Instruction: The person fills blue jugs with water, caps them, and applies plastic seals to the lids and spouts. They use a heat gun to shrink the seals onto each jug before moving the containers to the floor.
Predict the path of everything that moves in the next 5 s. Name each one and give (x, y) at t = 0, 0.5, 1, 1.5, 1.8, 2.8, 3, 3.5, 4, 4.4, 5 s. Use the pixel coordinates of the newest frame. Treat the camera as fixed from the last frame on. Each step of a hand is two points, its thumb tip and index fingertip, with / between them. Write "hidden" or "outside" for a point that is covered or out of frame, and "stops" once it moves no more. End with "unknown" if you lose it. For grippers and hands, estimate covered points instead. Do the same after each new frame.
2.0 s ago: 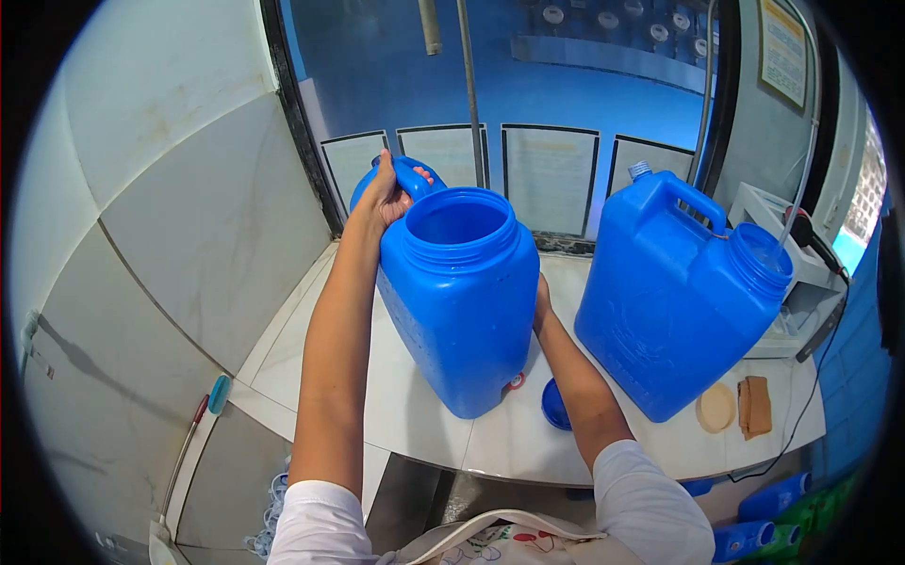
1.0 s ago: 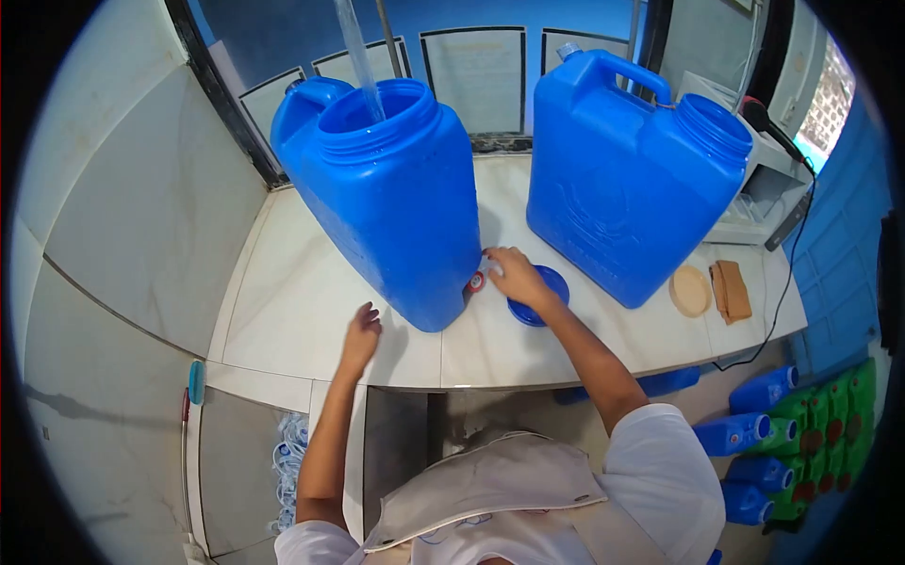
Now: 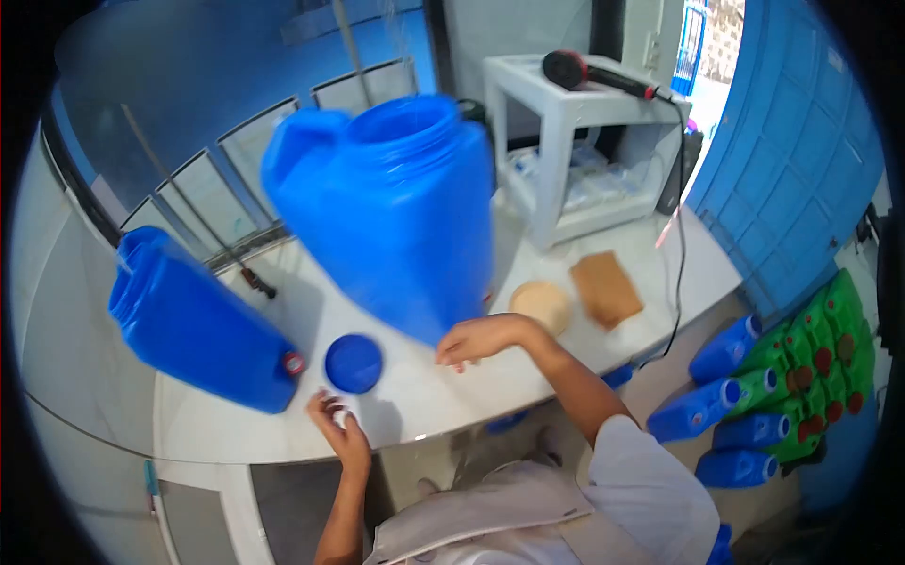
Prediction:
red and black heat gun: (583, 72) (583, 72) (583, 72) (575, 69) (565, 70) (691, 220) (685, 205) (683, 204) (595, 300) (445, 373) (423, 380)
small printed plastic spout seal: hidden hidden (593, 210) (589, 244) (511, 308) (460, 197) (456, 198) (418, 273) (366, 384) (289, 378) (284, 365)
left hand: (349, 409)/(324, 386) (580, 284)/(585, 265) (587, 207)/(589, 208) (582, 237)/(577, 234) (506, 314)/(501, 318) (453, 196)/(414, 196) (451, 201)/(416, 196) (475, 217)/(440, 205) (366, 388)/(354, 394) (297, 381)/(292, 378) (290, 367)/(285, 357)
right hand: (444, 349)/(445, 352) (588, 182)/(583, 176) (607, 202)/(599, 201) (594, 67)/(586, 58) (587, 72)/(583, 66) (706, 258)/(684, 247) (704, 244)/(681, 240) (702, 247)/(676, 242) (627, 350)/(592, 336) (457, 425)/(445, 411) (421, 431)/(413, 416)

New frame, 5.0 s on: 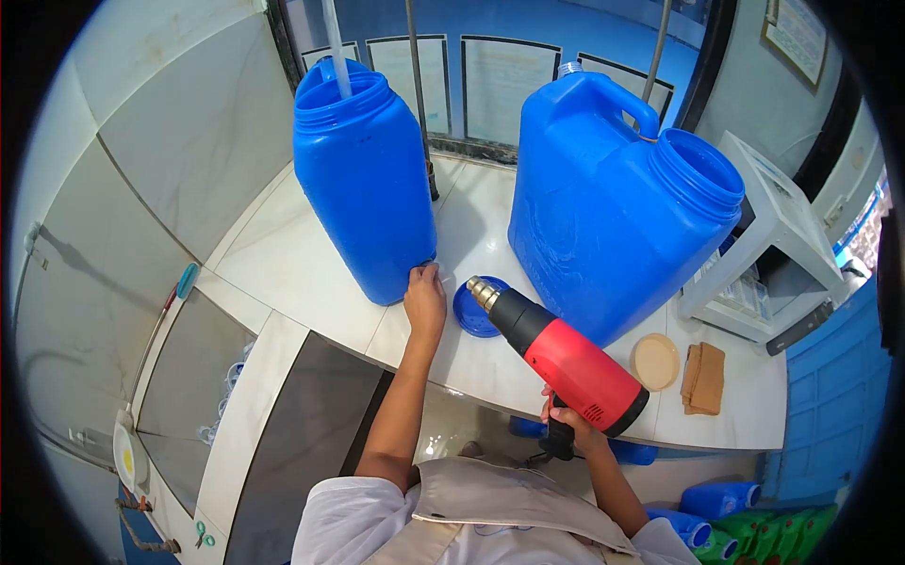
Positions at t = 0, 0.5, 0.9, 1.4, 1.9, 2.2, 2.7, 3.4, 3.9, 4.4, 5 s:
beige round screw lid: (655, 362) (655, 362) (655, 362) (655, 362) (655, 362) (655, 362) (655, 362) (655, 362) (655, 362) (710, 315) (673, 158)
red and black heat gun: (571, 364) (573, 363) (572, 354) (533, 323) (517, 314) (506, 307) (504, 305) (728, 382) (801, 189) (796, 200) (796, 200)
left hand: (435, 275)/(435, 263) (438, 277)/(436, 272) (443, 283)/(443, 278) (418, 281)/(425, 277) (414, 277)/(423, 272) (415, 274)/(425, 269) (413, 276)/(423, 266) (386, 305)/(397, 293) (664, 395)/(673, 383) (731, 317)/(717, 303) (676, 132)/(676, 123)
right hand: (551, 407)/(547, 391) (553, 407)/(548, 391) (559, 397)/(551, 381) (519, 361)/(518, 355) (503, 352)/(503, 343) (493, 341)/(493, 337) (493, 339)/(493, 333) (713, 405)/(723, 384) (806, 213)/(808, 191) (799, 278)/(796, 240) (736, 148)/(705, 119)

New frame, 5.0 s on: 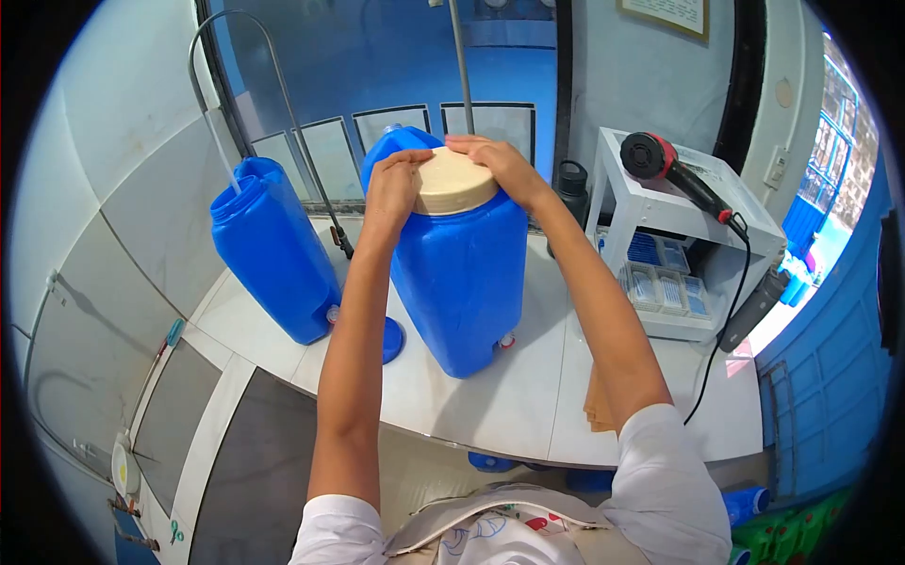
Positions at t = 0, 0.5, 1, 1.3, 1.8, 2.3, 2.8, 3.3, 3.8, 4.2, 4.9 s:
large printed plastic lid seal band: hidden hidden hidden hidden hidden hidden (628, 271) (603, 297) (543, 263) (443, 183) (444, 193)
left hand: (405, 162)/(425, 151) (395, 153)/(392, 140) (384, 150)/(369, 160) (396, 162)/(384, 167) (414, 172)/(417, 154) (471, 238)/(451, 197) (566, 308)/(581, 293) (607, 288)/(597, 300) (534, 252)/(526, 249) (390, 171)/(396, 168) (383, 169)/(385, 161)
right hand: (472, 145)/(452, 133) (464, 154)/(472, 161) (495, 127)/(485, 161) (486, 133)/(485, 153) (493, 155)/(487, 150) (643, 257)/(639, 252) (628, 266)/(629, 262) (611, 325)/(610, 308) (568, 266)/(583, 245) (535, 185)/(510, 153) (472, 128)/(466, 117)

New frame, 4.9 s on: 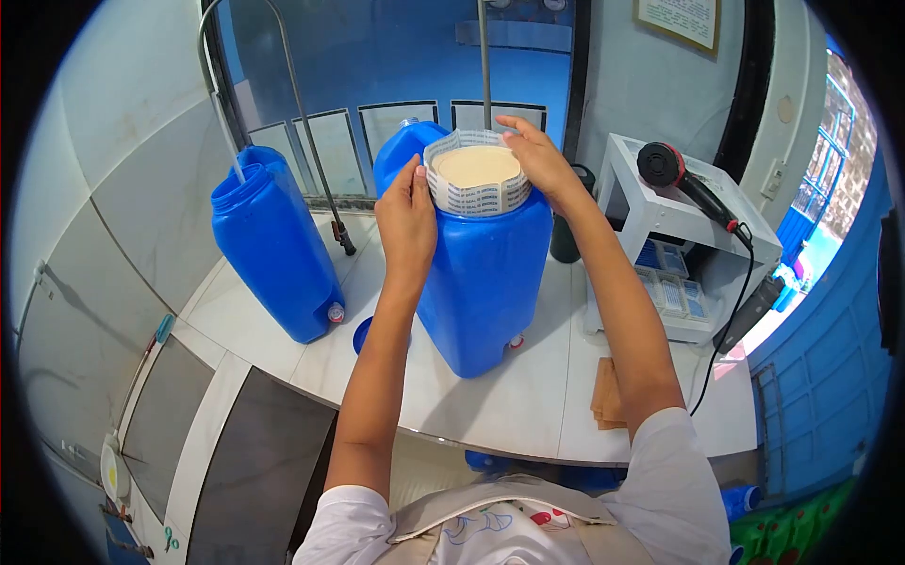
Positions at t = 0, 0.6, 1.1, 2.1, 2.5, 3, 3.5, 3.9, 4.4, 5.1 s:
red and black heat gun: (676, 174) (676, 174) (669, 168) (704, 257) (698, 205) (632, 114) (686, 172) (709, 173) (692, 178) (545, 386)
left hand: (418, 162)/(417, 154) (422, 176)/(427, 172) (444, 199)/(419, 171) (446, 204)/(429, 187) (444, 204)/(427, 186) (447, 206)/(426, 184) (445, 206)/(428, 182) (443, 205)/(412, 185) (443, 206)/(418, 181) (352, 221)/(355, 195)
right hand: (508, 127)/(497, 115) (558, 115)/(549, 106) (685, 195)/(687, 185) (714, 300)/(691, 305) (715, 237)/(692, 257) (649, 147)/(641, 168) (715, 231)/(693, 241) (732, 210)/(713, 224) (710, 211)/(690, 227) (502, 441)/(522, 414)

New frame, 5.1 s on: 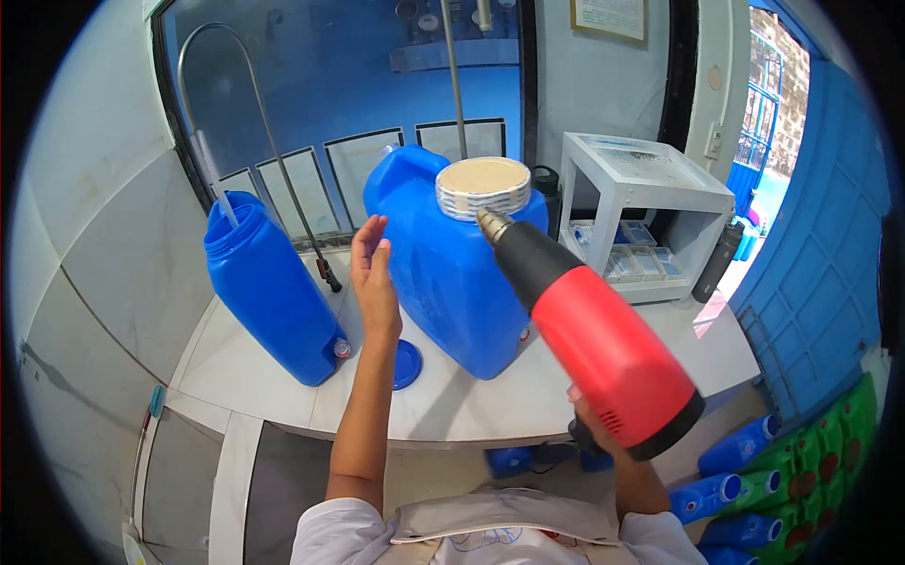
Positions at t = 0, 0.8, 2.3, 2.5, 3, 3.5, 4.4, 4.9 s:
blue plastic water jug: (452, 266) (452, 266) (452, 266) (452, 266) (465, 271) (460, 276) (466, 274) (473, 275)
beige round screw lid: (484, 179) (484, 179) (484, 179) (484, 179) (504, 175) (502, 178) (507, 201) (514, 202)
red and black heat gun: (594, 336) (632, 340) (565, 354) (532, 352) (689, 160) (623, 152) (634, 157) (634, 157)
large printed plastic lid seal band: (482, 201) (482, 201) (482, 201) (482, 201) (507, 201) (503, 206) (505, 234) (512, 236)
left hand: (384, 236)/(378, 213) (431, 222)/(438, 202) (329, 230)/(343, 204) (357, 234)/(374, 210) (525, 166)/(488, 147) (528, 188)/(507, 155) (405, 144)/(404, 159) (408, 143)/(398, 157)
right hand: (569, 397)/(576, 371) (601, 399)/(604, 375) (552, 369)/(561, 344) (524, 376)/(534, 352) (688, 194)/(698, 170) (637, 160)/(634, 138) (540, 286)/(523, 291) (538, 284)/(524, 288)

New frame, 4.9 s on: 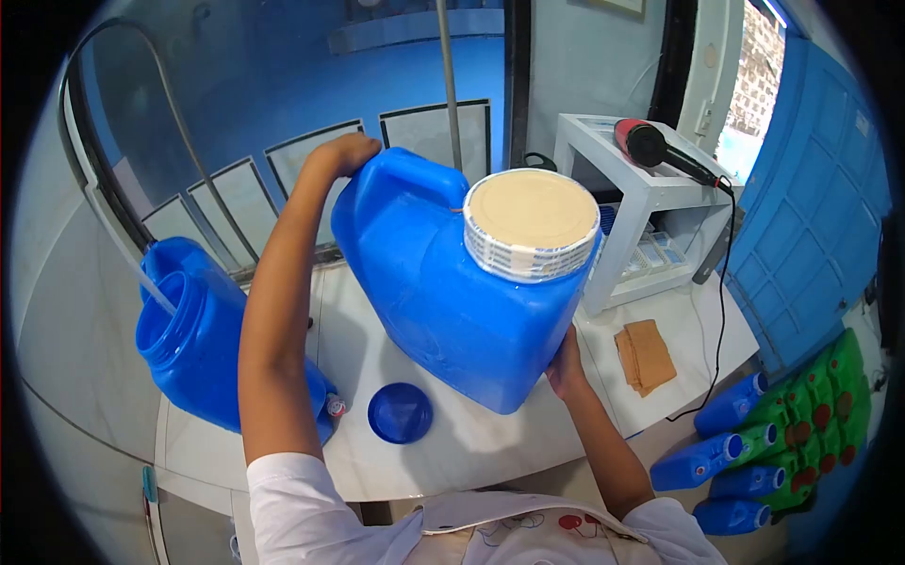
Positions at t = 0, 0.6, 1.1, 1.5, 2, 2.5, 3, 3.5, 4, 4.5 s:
blue plastic water jug: (464, 285) (504, 289) (509, 341) (633, 446) (746, 558) outside (603, 552) (676, 526) (733, 497) (727, 505)
beige round screw lid: (530, 212) (512, 207) (487, 230) (694, 384) outside outside (637, 554) (703, 520) (755, 491) (752, 498)
large printed plastic lid seal band: (529, 253) (511, 246) (493, 253) (678, 407) outside outside (635, 554) (701, 520) (753, 492) (750, 500)
left hand: (383, 143)/(369, 163) (396, 170)/(421, 142) (407, 181)/(410, 148) (548, 303)/(551, 241) outside outside (588, 559)/(581, 558) (657, 532)/(654, 533) (717, 505)/(718, 496) (646, 502)/(645, 495)
right hand: (569, 312)/(545, 310) (573, 319)/(538, 324) (591, 360)/(557, 372) (670, 431)/(629, 435) (716, 520)/(706, 513) (655, 544)/(644, 544) outside/(687, 562) outside outside (688, 548)/(686, 547)

